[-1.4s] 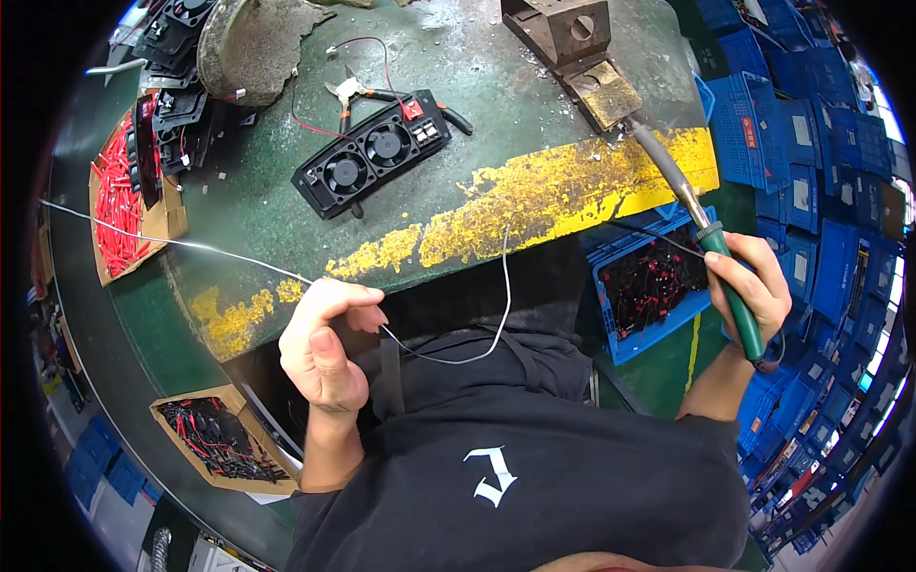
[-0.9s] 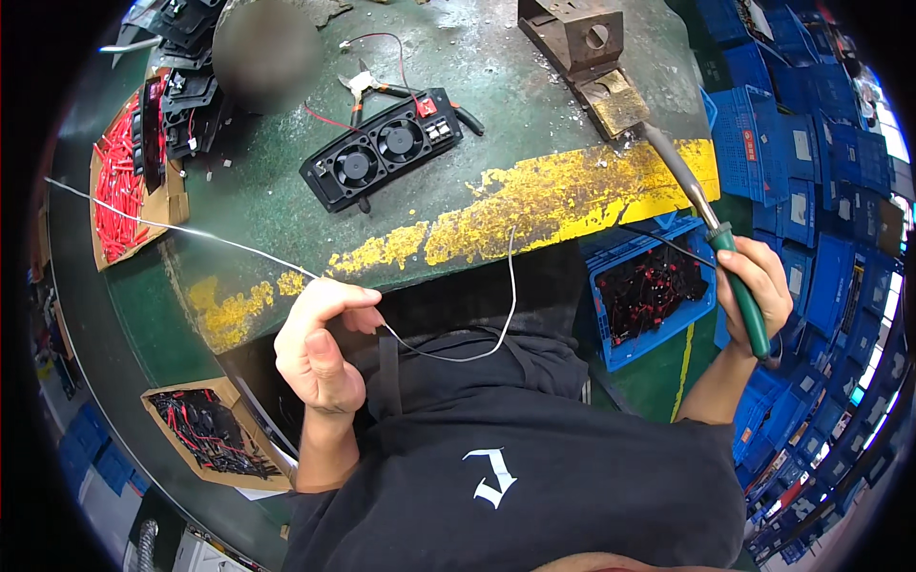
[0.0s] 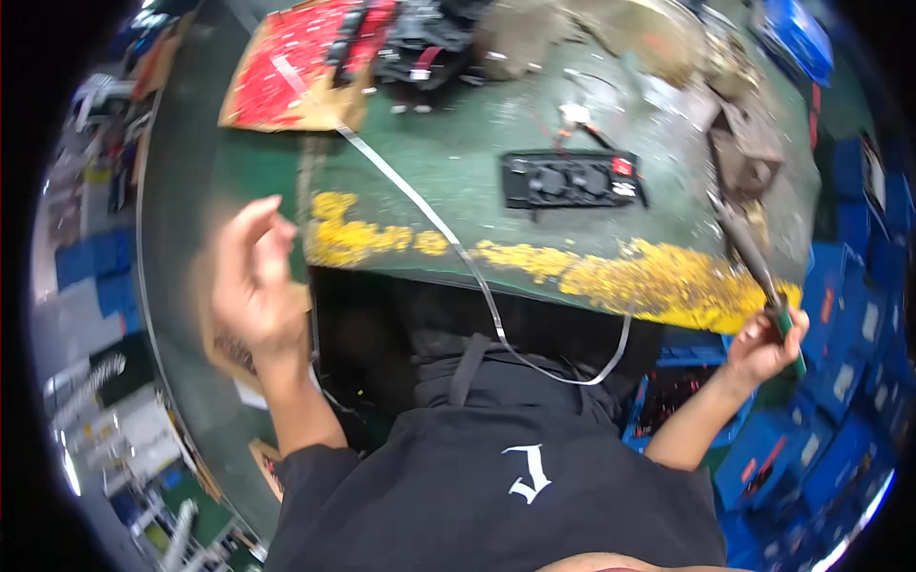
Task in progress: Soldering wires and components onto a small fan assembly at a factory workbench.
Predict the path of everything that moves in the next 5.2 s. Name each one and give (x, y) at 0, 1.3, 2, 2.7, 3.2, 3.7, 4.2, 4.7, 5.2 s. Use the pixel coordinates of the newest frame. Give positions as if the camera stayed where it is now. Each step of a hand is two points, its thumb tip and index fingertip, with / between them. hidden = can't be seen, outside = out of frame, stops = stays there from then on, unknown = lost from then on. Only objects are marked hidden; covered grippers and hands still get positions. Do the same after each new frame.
green-handled soldering iron: (764, 283) (744, 281) (745, 288) (724, 284) (712, 277) (712, 283) (710, 286) (703, 293) (699, 294)
short red wire: hidden (282, 91) (236, 164) (591, 229) (579, 212) (602, 200) stops
left hand: (266, 236)/(276, 202) (260, 96)/(257, 91) (211, 175)/(211, 175) (549, 241)/(552, 222) (553, 218)/(556, 201) (577, 212)/(579, 194) (587, 216)/(593, 207) (592, 223)/(596, 210) (593, 225)/(594, 214)
right hand: (797, 332)/(790, 307) (775, 315)/(769, 299) (773, 316)/(772, 300) (766, 336)/(769, 304) (752, 324)/(754, 292) (753, 329)/(755, 298) (748, 333)/(754, 303) (732, 349)/(747, 323) (718, 357)/(736, 332)

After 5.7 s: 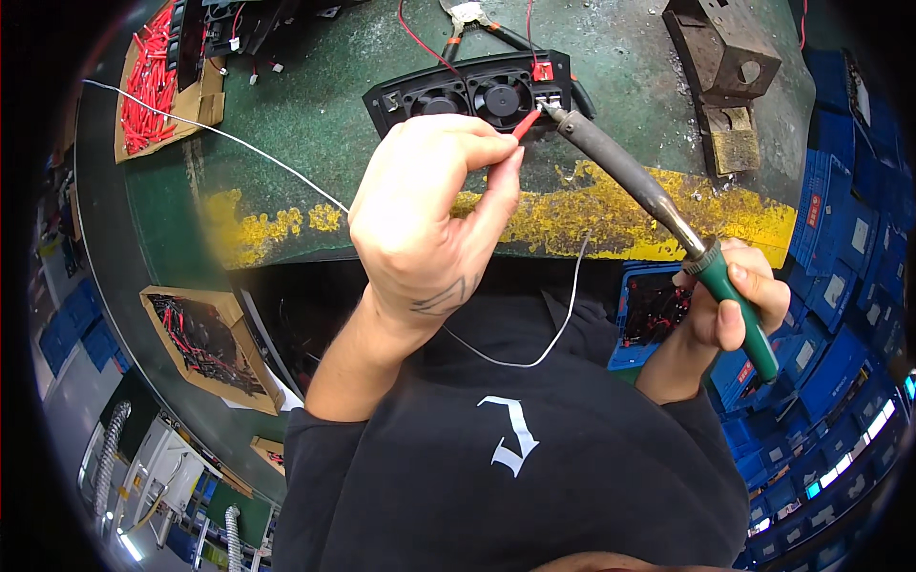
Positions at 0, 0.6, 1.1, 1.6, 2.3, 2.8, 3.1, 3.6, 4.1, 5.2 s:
green-handled soldering iron: (683, 232) (685, 219) (687, 214) (689, 212) (687, 212) stops
right hand: (726, 308)/(740, 268) (739, 291)/(743, 244) (741, 282)/(743, 238) stops

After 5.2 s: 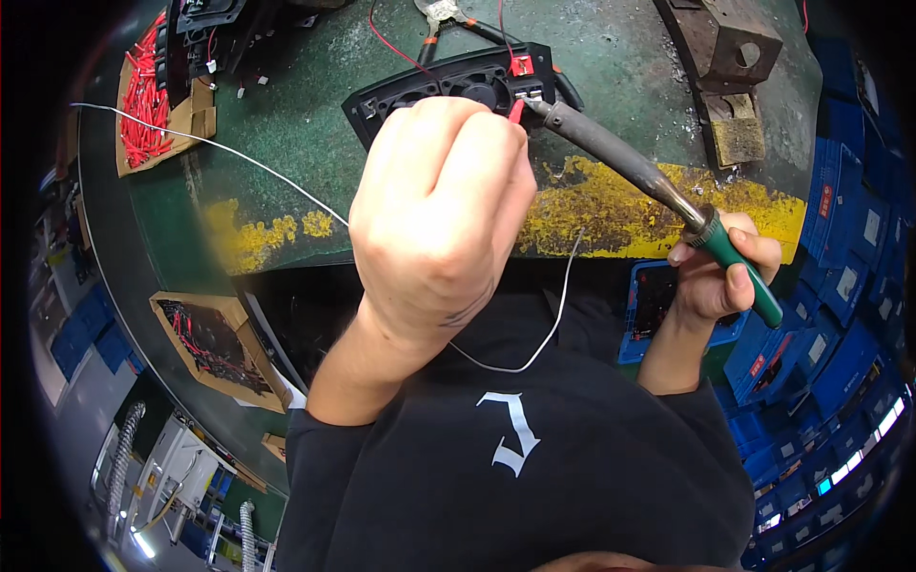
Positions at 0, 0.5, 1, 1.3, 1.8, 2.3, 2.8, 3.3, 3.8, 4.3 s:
green-handled soldering iron: (681, 206) (689, 205) (711, 191) (712, 188) (711, 188) (705, 186) stops
short red wire: (515, 113) (516, 111) (517, 111) (518, 111) (521, 112) (530, 97) (520, 83) (532, 74) stops
right hand: (741, 277)/(739, 229) (748, 277)/(746, 227) (759, 263)/(758, 221) (758, 260)/(757, 217) (755, 261)/(757, 215) stops

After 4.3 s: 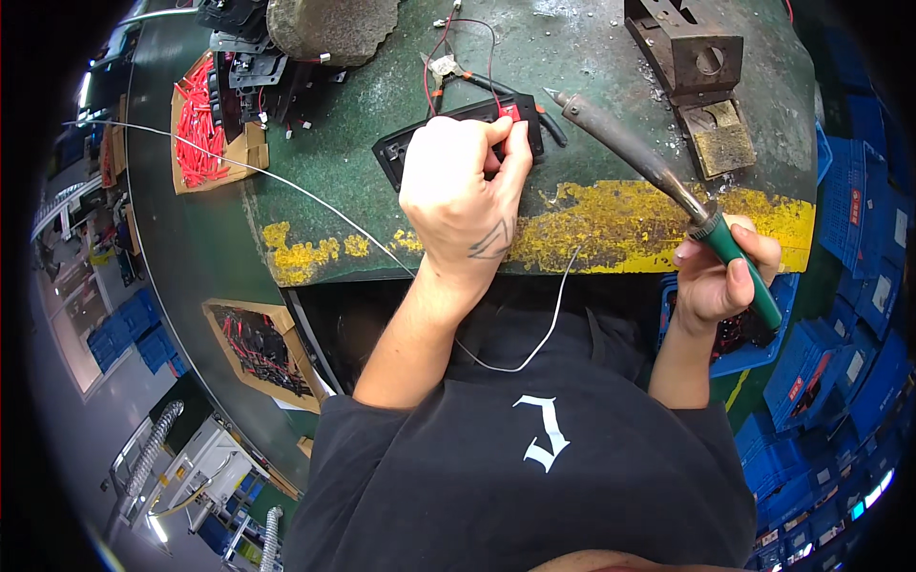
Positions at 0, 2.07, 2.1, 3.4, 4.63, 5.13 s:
long silver solder wire: (386, 252) (386, 252) (386, 252) (331, 187) (289, 150) (287, 147)
left hand: (517, 134)/(506, 134) (515, 187)/(490, 163) (523, 227)/(501, 197) (381, 132)/(374, 106) (412, 123)/(409, 103) (410, 121)/(409, 102)

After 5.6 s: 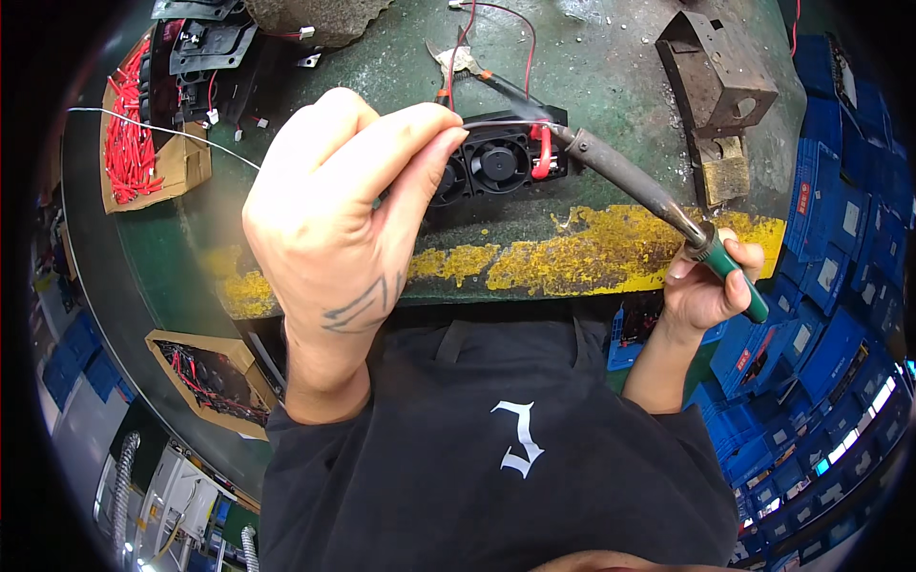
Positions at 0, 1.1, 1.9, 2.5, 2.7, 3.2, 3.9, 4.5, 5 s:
green-handled soldering iron: (684, 225) (684, 224) (684, 224) (685, 224) (697, 218) (696, 212) (699, 211) (699, 200) (703, 198)
long silver solder wire: (256, 167) (262, 172) (267, 177) (268, 172) (258, 165) (277, 160) (261, 157) (259, 175) (172, 271)
black dual-fan assembly: (474, 160) (474, 160) (474, 160) (474, 160) (474, 160) (474, 160) (465, 126) (449, 177) (95, 219)
left hand: (436, 136)/(437, 108) (437, 144)/(445, 116) (445, 144)/(451, 119) (445, 143)/(449, 116) (420, 141)/(420, 123) (435, 207)/(383, 197) (406, 150)/(355, 160) (409, 229)/(360, 227) (93, 317)/(101, 344)
right hand: (740, 278)/(730, 241) (740, 278)/(730, 242) (741, 278)/(731, 241) (743, 277)/(734, 241) (751, 278)/(741, 240) (750, 280)/(745, 242) (747, 272)/(739, 236) (745, 261)/(739, 229) (748, 252)/(742, 223)

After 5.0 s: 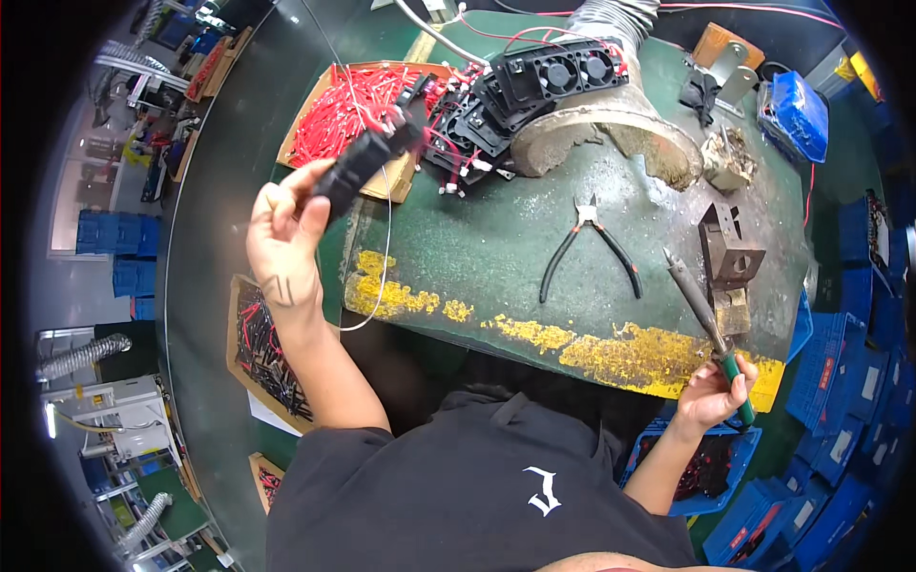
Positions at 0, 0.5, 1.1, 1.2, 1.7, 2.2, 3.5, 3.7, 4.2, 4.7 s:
green-handled soldering iron: (716, 337) (718, 333) (729, 320) (730, 319) (730, 319) (728, 321) (725, 329) (720, 326) (716, 334) (760, 359)
long silver solder wire: (389, 229) (290, 125) (220, 233) (224, 276) (243, 299) (251, 265) (222, 287) (220, 304) (316, 264) (302, 173)
black dual-fan assembly: (366, 154) (437, 90) (426, 102) stops
black dual-fan assembly: (299, 345) (299, 345) (299, 345) (299, 345) (305, 353) (255, 333) (264, 327) (268, 336) hidden hidden
left hand: (328, 197)/(293, 218) (433, 118)/(400, 108) (228, 249)/(222, 266) (245, 280)/(237, 307) (304, 319)/(274, 345) (242, 311)/(265, 312) (256, 353)/(244, 317) (265, 356)/(251, 322) (306, 287)/(296, 230) (354, 234)/(348, 165)
right hand: (745, 377)/(743, 356) (748, 373)/(746, 351) (756, 368)/(753, 346) (757, 370)/(754, 348) (759, 369)/(753, 347) (758, 370)/(754, 348) (753, 374)/(751, 353) (752, 372)/(749, 351) (745, 378)/(744, 357) (773, 406)/(775, 391)

